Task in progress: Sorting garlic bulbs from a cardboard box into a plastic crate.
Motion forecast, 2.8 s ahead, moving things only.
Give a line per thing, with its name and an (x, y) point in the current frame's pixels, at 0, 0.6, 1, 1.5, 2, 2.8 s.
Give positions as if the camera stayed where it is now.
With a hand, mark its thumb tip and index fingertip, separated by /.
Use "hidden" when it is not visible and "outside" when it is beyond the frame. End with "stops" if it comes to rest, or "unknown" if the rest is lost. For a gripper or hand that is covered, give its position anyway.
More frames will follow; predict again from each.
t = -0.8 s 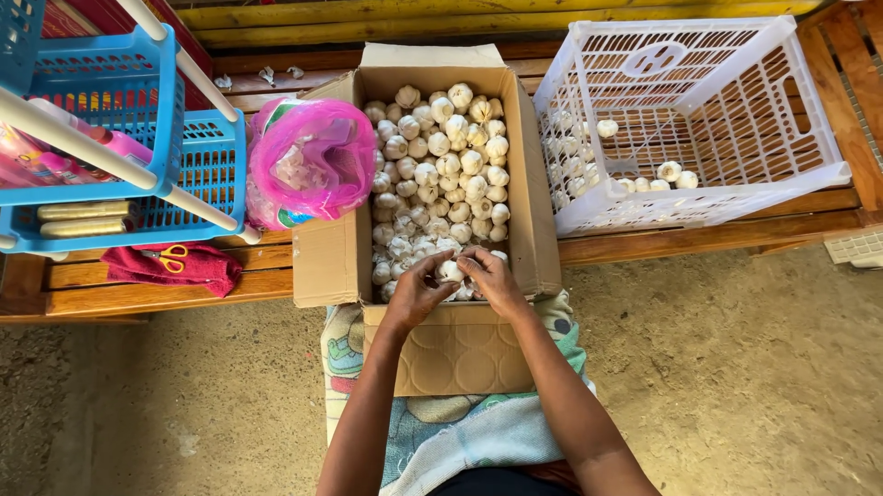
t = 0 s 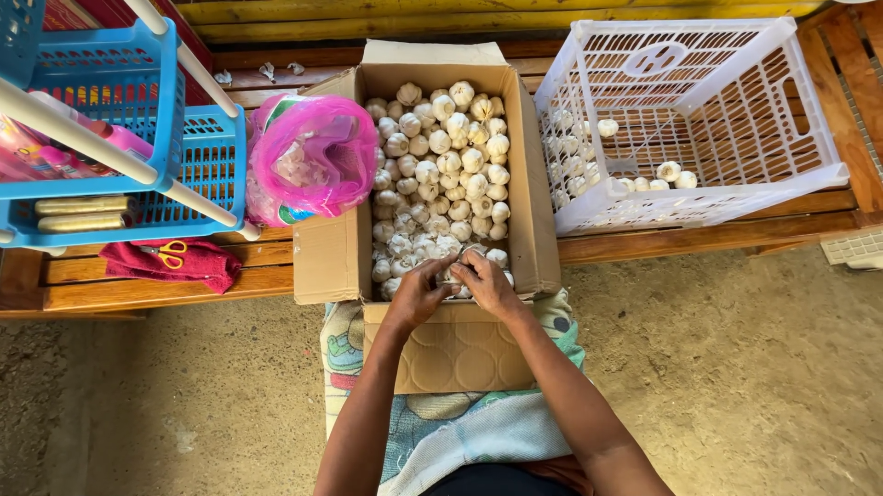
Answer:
bunch of papery garlic peels: hidden (491, 278) (496, 251) (353, 161) hidden hidden
pink plastic bag: (317, 156) (317, 156) (317, 156) (317, 156) (326, 164) (301, 123)
left hand: (459, 290)/(455, 254) (451, 276)/(447, 249) (453, 263)/(436, 245) (474, 275)/(459, 267) (479, 276)/(458, 264) (483, 271)/(466, 265)
right hand: (453, 267)/(465, 272) (479, 248)/(475, 254) (498, 224)/(488, 227) (369, 121)/(355, 121) (334, 233)/(327, 181) (323, 161)/(307, 152)

